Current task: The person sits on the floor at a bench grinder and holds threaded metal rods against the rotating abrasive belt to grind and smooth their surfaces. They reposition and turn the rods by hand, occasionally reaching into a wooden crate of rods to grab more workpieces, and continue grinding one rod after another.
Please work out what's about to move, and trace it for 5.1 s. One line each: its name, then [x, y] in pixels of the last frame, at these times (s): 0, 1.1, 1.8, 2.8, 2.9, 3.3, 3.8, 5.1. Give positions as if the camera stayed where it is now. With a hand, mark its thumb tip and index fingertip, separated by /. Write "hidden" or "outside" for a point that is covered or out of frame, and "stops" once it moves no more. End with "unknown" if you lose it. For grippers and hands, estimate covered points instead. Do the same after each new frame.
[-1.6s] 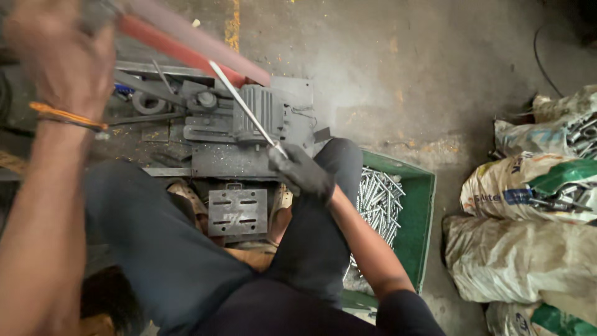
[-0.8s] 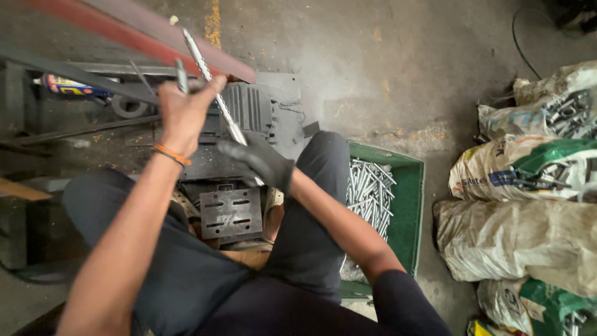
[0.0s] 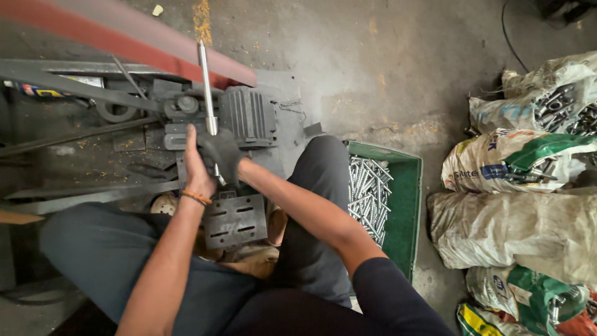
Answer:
steel mandrel tool with handle: [212, 125] [189, 91] [187, 79] [187, 85] [187, 86] [188, 86] [221, 92] [284, 213]
perforated steel tube: [206, 80] [186, 45] [185, 33] [191, 35] [190, 35] [190, 39] [233, 46] hidden
perforated steel tube: hidden hidden hidden [157, 104] [156, 104] [158, 105] [162, 102] [181, 108]
left hand: [188, 123]/[214, 126] [161, 91]/[188, 92] [156, 77]/[178, 83] [156, 83]/[176, 85] [155, 82]/[176, 86] [156, 83]/[177, 86] [159, 84]/[187, 95] [164, 78]/[183, 79]
right hand: [195, 133]/[202, 146] [166, 114]/[167, 122] [164, 103]/[158, 100] [155, 94]/[155, 99] [160, 83]/[159, 92] [159, 99]/[155, 93] [196, 94]/[194, 103] [282, 228]/[282, 222]

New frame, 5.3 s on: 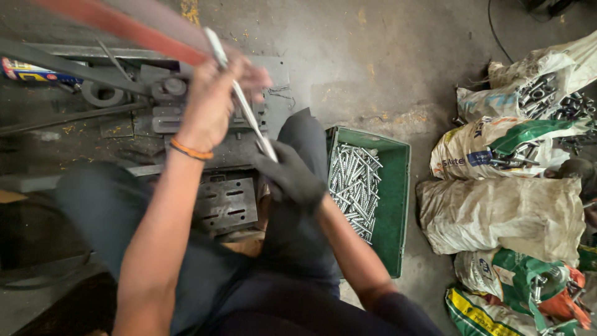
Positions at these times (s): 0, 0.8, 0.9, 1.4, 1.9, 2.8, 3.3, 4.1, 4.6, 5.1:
steel mandrel tool with handle: [266, 147] [196, 104] [194, 102] [194, 101] [193, 92] [194, 76] [193, 58] [193, 41] stops
perforated steel tube: [231, 79] [192, 58] [189, 56] [192, 55] [192, 45] [195, 29] [194, 14] [194, 0] outside outside
left hand: [231, 58]/[243, 64] [188, 100]/[198, 107] [186, 98]/[196, 104] [184, 97]/[193, 105] [183, 86]/[192, 94] [183, 70]/[192, 79] [184, 53]/[191, 63] [185, 31]/[191, 44] [183, 27]/[189, 44] [184, 24]/[190, 42]
right hand: [255, 160]/[258, 162] [178, 108]/[176, 122] [170, 114]/[174, 123] [176, 108]/[174, 124] [169, 107]/[171, 113] [172, 82]/[170, 97] [168, 72]/[167, 72] [165, 45]/[163, 52] [163, 56]/[164, 54] [164, 52]/[165, 60]

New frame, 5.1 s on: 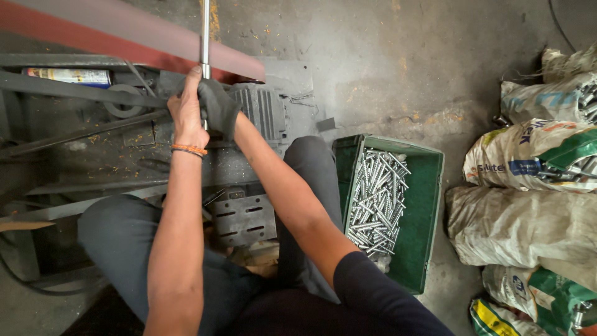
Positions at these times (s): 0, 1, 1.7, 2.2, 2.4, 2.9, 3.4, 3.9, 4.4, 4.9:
steel mandrel tool with handle: [206, 72] [207, 73] [204, 92] [212, 125] [216, 136] [206, 136] [258, 175] [280, 200] [275, 193] [256, 169]
perforated steel tube: [205, 24] [207, 25] [203, 40] [210, 79] [213, 90] [175, 87] [204, 144] hidden hidden hidden
perforated steel tube: hidden hidden hidden hidden hidden hidden hidden [147, 129] [163, 119] [235, 121]
left hand: [196, 63]/[203, 74] [197, 65]/[203, 76] [194, 85]/[202, 92] [200, 123]/[210, 127] [205, 135]/[216, 137] [197, 143]/[207, 136] [191, 159]/[195, 147] [115, 108]/[122, 116] [149, 97]/[149, 116] [249, 133]/[244, 139]
right hand: [176, 90]/[178, 98] [180, 81]/[184, 93] [174, 106]/[172, 110] [192, 156]/[190, 147] [197, 176]/[194, 161] [193, 149]/[194, 156] [249, 195]/[250, 190] [276, 224]/[283, 217] [271, 215]/[284, 214] [241, 186]/[250, 190]

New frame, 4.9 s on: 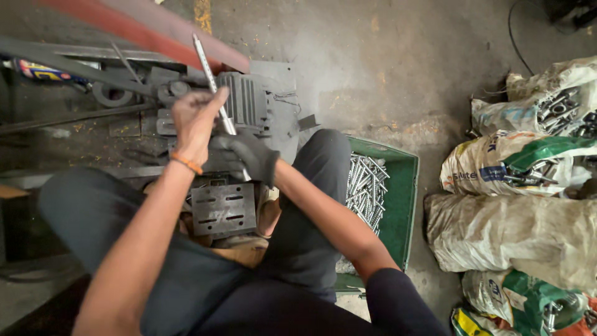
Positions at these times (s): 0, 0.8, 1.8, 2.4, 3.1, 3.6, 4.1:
steel mandrel tool with handle: [229, 127] [199, 112] [183, 59] [184, 57] [170, 57] [169, 58] [166, 61]
perforated steel tube: [210, 77] [197, 68] [183, 20] [187, 12] [173, 15] [171, 20] [166, 15]
left hand: [225, 94]/[220, 102] [187, 115]/[204, 116] [172, 59]/[183, 66] [173, 61]/[182, 67] [159, 60]/[169, 62] [156, 61]/[167, 61] [157, 64]/[169, 66]
right hand: [213, 143]/[222, 148] [173, 131]/[182, 134] [150, 67]/[151, 79] [162, 66]/[162, 77] [151, 61]/[152, 70] [139, 54]/[142, 62] [142, 74]/[146, 78]

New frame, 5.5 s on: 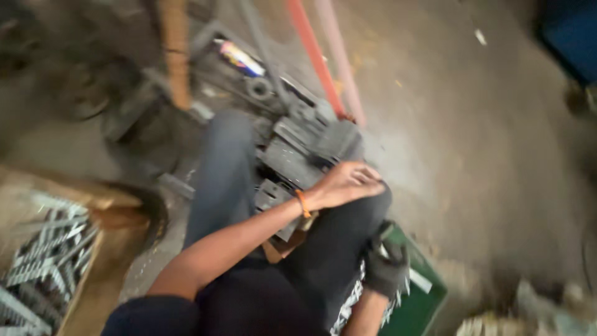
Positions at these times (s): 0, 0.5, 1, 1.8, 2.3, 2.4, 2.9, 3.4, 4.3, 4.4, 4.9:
steel mandrel tool with handle: [385, 252] [415, 205] [386, 145] [384, 143] [384, 145] [382, 144] [380, 143] [381, 146] [378, 142] [378, 142] [371, 144]
bunch of perforated steel tubes: hidden [48, 211] [48, 211] [48, 211] [48, 211] [41, 204] [42, 200] [50, 196] [40, 195] [40, 197] hidden
left hand: [380, 190]/[379, 182] [317, 169]/[317, 157] [24, 186]/[22, 177] [67, 196]/[56, 216] [70, 189]/[63, 213] [81, 181]/[52, 216] [90, 183]/[53, 206] [84, 178]/[45, 201] [69, 171]/[44, 193] [70, 169]/[42, 190] [64, 178]/[43, 191]
right hand: [380, 237]/[388, 234] [428, 191]/[426, 200] [380, 120]/[381, 134] [375, 123]/[372, 138] [373, 125]/[373, 140] [373, 124]/[373, 141] [369, 124]/[369, 138] [370, 130]/[371, 143] [366, 123]/[367, 137] [365, 121]/[367, 136] [362, 126]/[365, 137]

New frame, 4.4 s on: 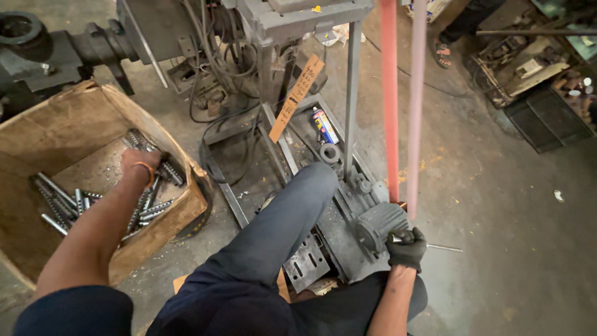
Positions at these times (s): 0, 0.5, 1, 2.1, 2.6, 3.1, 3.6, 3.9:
bunch of perforated steel tubes: [152, 157] hidden hidden [150, 149] [150, 152] [127, 134] [125, 134] [120, 132]
left hand: [171, 150]/[143, 157] [163, 155]/[144, 157] [170, 143]/[162, 147] [175, 149]/[155, 136] [177, 146]/[146, 145] [155, 131]/[110, 120] [154, 132]/[136, 128] [148, 129]/[128, 122]

